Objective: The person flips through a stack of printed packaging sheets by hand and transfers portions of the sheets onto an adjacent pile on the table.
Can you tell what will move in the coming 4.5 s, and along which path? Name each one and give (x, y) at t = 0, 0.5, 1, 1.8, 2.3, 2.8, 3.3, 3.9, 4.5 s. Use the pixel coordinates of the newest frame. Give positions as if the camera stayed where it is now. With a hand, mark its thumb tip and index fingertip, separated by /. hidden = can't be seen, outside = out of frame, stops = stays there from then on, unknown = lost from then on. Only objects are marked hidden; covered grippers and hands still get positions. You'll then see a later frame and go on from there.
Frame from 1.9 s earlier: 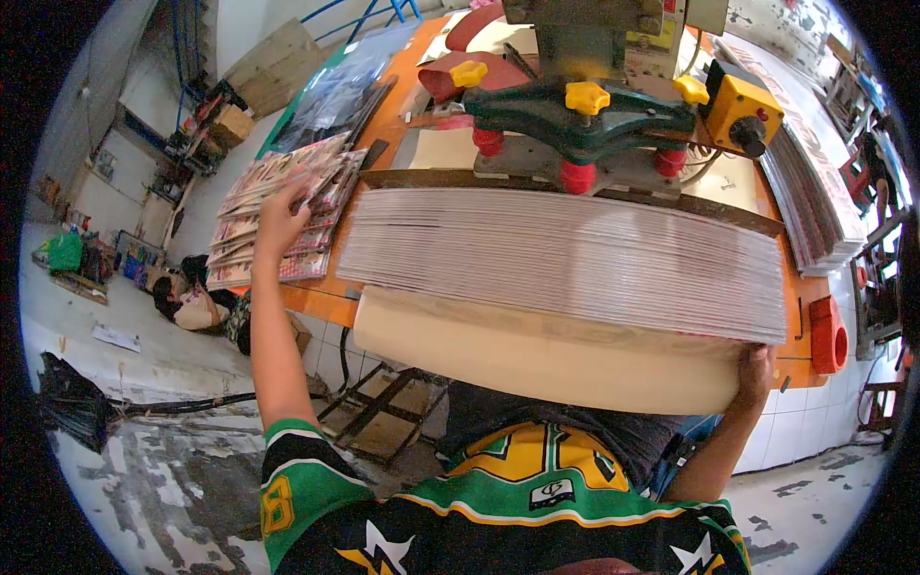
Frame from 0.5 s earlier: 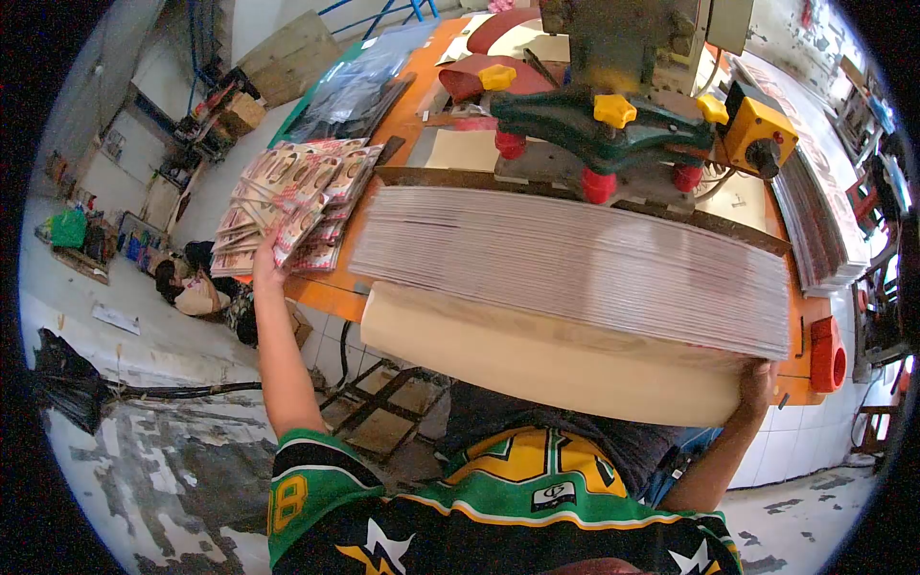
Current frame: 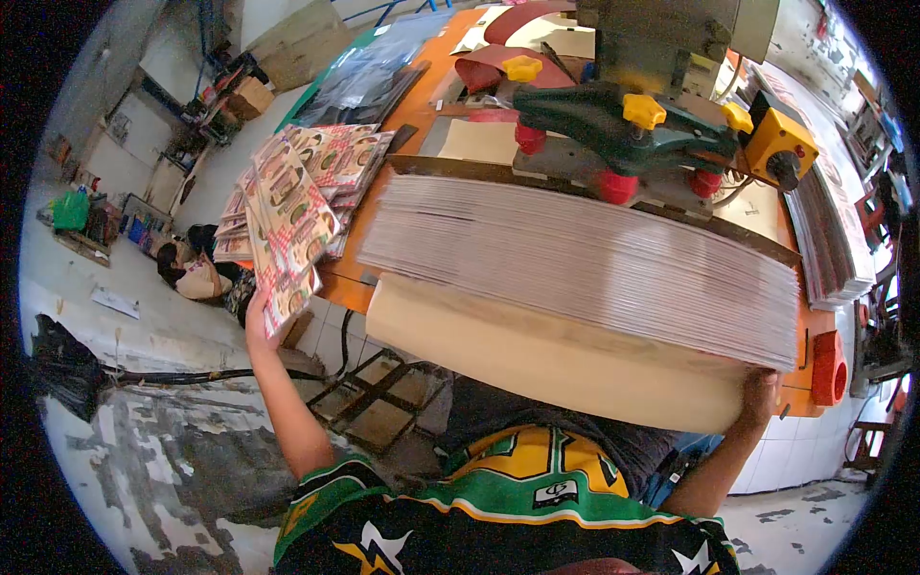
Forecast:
thin bunch of printed packaging sheets: (287, 223) (285, 232) (290, 238) (237, 293) (296, 295) (370, 300) (410, 304) (565, 432) (593, 364)
left hand: (265, 284)/(274, 270) (249, 244)/(267, 235) (262, 248)/(274, 238) (205, 325)/(219, 306) (267, 341)/(280, 314) (353, 365)/(358, 318) (301, 355)/(330, 295) (492, 348)/(517, 365) (514, 338)/(513, 390)
right hand: (773, 377)/(772, 340) (777, 379)/(773, 336) (776, 377)/(773, 336) (776, 380)/(832, 316) (699, 489)/(801, 414) (582, 453)/(573, 372) (579, 451)/(575, 431) (754, 477)/(741, 444) (770, 420)/(771, 395)

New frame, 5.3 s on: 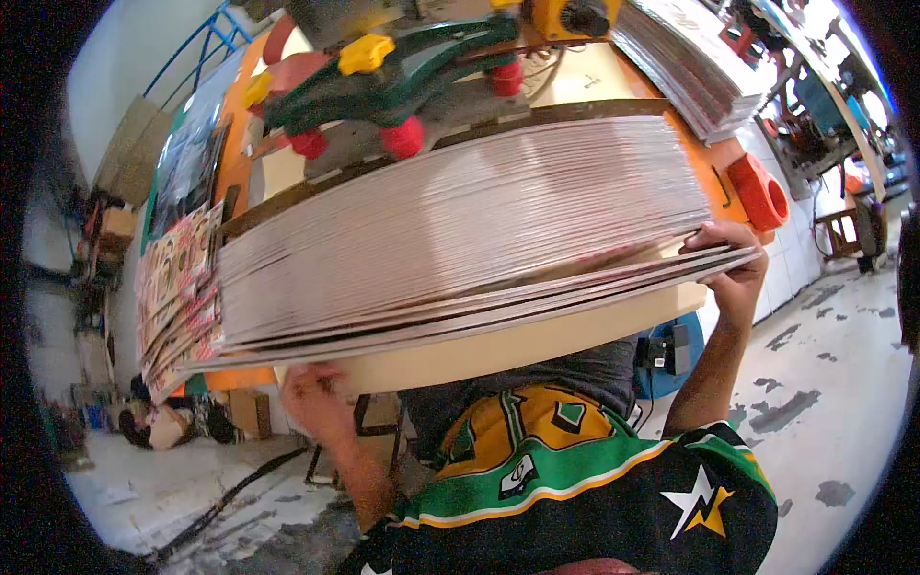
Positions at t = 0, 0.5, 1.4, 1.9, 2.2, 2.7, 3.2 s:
thin bunch of printed packaging sheets: (467, 319) (485, 310) (520, 326) (518, 315) (523, 300) (517, 288) (504, 291)
left hand: (295, 363)/(314, 365) (235, 355)/(207, 344) (239, 365)/(221, 366) (233, 382)/(204, 372) (206, 382)/(195, 352) (196, 356)/(187, 341) (209, 349)/(208, 330)
right hand: (697, 273)/(708, 222) (681, 271)/(722, 210) (768, 274)/(778, 227) (750, 249)/(731, 195) (736, 225)/(720, 181) (723, 213)/(728, 179) (722, 212)/(736, 178)

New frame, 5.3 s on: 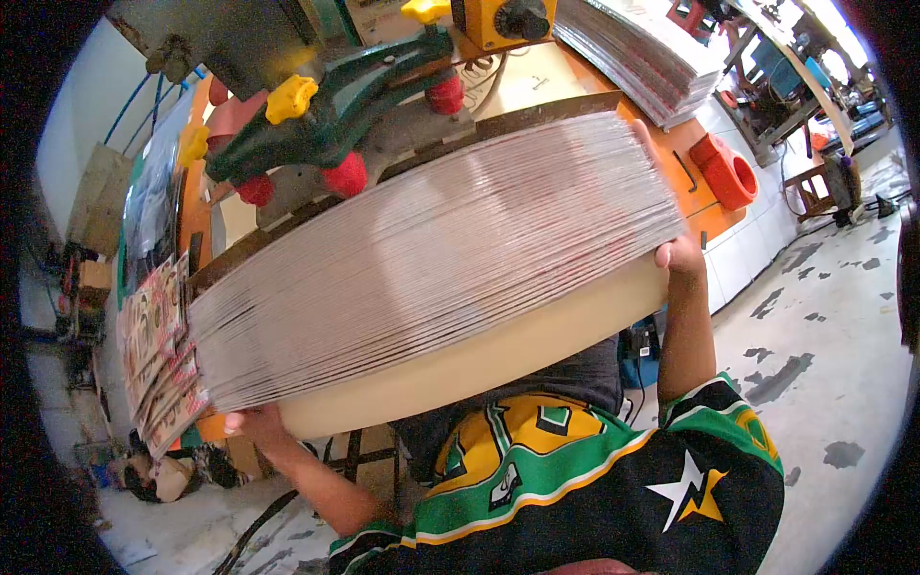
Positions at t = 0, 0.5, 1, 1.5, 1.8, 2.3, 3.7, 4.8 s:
thick stack of printed packaging sheets: (431, 259) (424, 258) (411, 257) (423, 258) (422, 262) (435, 258) (425, 276) (425, 271)
left hand: (240, 405)/(221, 384) (265, 380)/(232, 374) (247, 402)/(236, 362) (264, 382)/(242, 372) (268, 400)/(247, 388) (262, 442)/(241, 379) (253, 421)/(247, 394) (260, 386)/(242, 377)
right hand: (667, 263)/(639, 161) (659, 253)/(638, 182) (659, 236)/(635, 187) (664, 236)/(639, 194) (658, 255)/(661, 160) (649, 277)/(668, 178) (669, 267)/(642, 203) (668, 263)/(636, 172)

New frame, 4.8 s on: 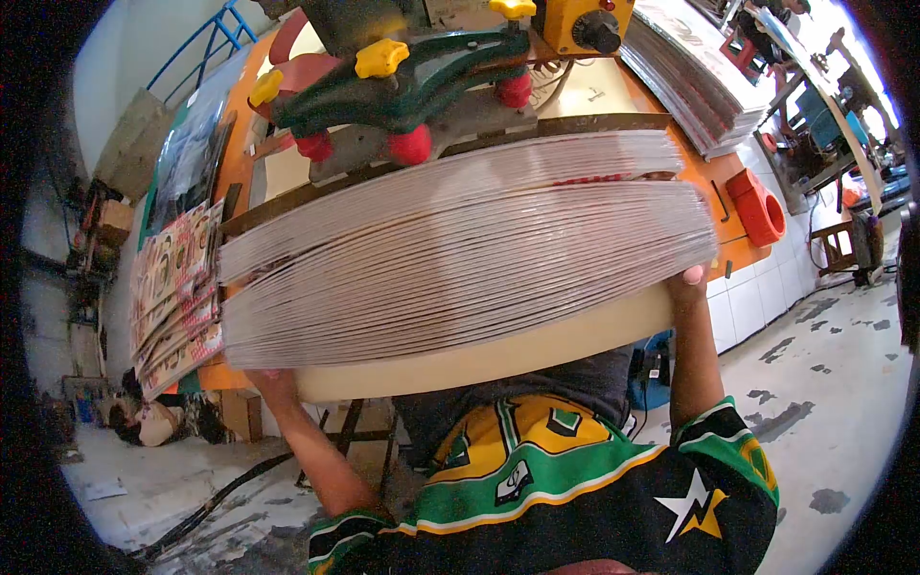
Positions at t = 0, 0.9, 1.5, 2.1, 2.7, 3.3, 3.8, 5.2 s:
thick stack of printed packaging sheets: (463, 256) (459, 250) (454, 244) (457, 247) (463, 297) (443, 226) (447, 229) (439, 228)
left hand: (275, 343)/(256, 332) (219, 358)/(242, 305) (204, 318)/(246, 276) (212, 312)/(245, 275) (201, 334)/(235, 302) (237, 230)/(274, 230) (220, 247)/(255, 239) (401, 320)/(365, 271)
right hand: (698, 278)/(678, 193) (673, 276)/(663, 231) (671, 277)/(661, 223) (674, 265)/(660, 215) (723, 268)/(691, 219) (668, 136)/(640, 164) (679, 122)/(642, 152) (680, 132)/(640, 156)

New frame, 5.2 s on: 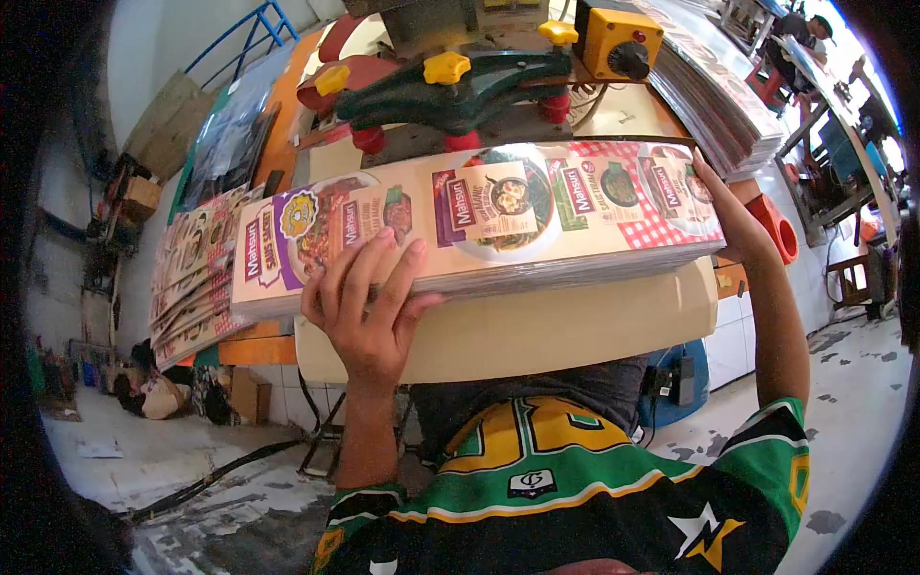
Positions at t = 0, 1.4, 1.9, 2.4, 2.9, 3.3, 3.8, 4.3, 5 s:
thick stack of printed packaging sheets: (482, 223) (502, 215) (502, 212) (509, 215) (499, 209) (492, 215) (494, 215) (516, 211) (523, 202)
left hand: (442, 299)/(415, 252) (426, 296)/(395, 242) (440, 305)/(402, 255) (453, 298)/(403, 240) (446, 295)/(395, 237) stops
right hand: (699, 154)/(663, 175) (725, 214)/(711, 177) (722, 220)/(721, 184) (739, 214)/(724, 175) (611, 266)/(627, 155) (612, 284)/(617, 164) (628, 275)/(620, 163) (670, 262)/(674, 159) (701, 213)/(707, 159)

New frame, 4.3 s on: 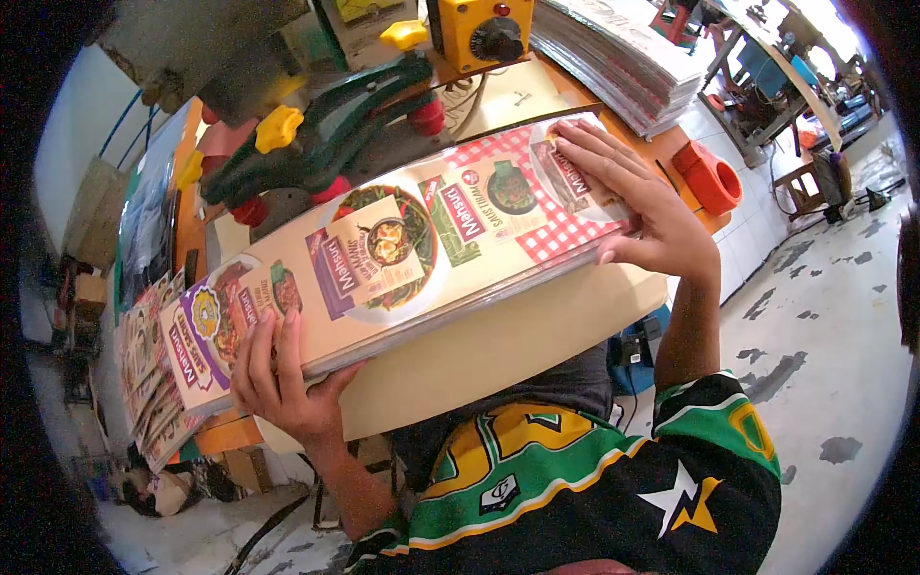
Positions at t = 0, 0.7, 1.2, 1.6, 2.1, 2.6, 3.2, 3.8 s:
thick stack of printed packaging sheets: (395, 262) (402, 248) (404, 244) (387, 256) (322, 295) (326, 298) (379, 271) (386, 270)
left hand: (364, 360)/(288, 316) (365, 359)/(288, 320) (302, 388)/(224, 358) (264, 410)/(191, 384) (233, 410)/(175, 401) (225, 407)/(180, 399) (233, 404)/(214, 400) (217, 413)/(214, 387)
right hand: (589, 266)/(571, 143) (617, 196)/(615, 126) (618, 190)/(616, 130) (618, 189)/(609, 135) (618, 189)/(605, 136) (633, 179)/(616, 139) (622, 176)/(610, 144) (621, 178)/(606, 170)

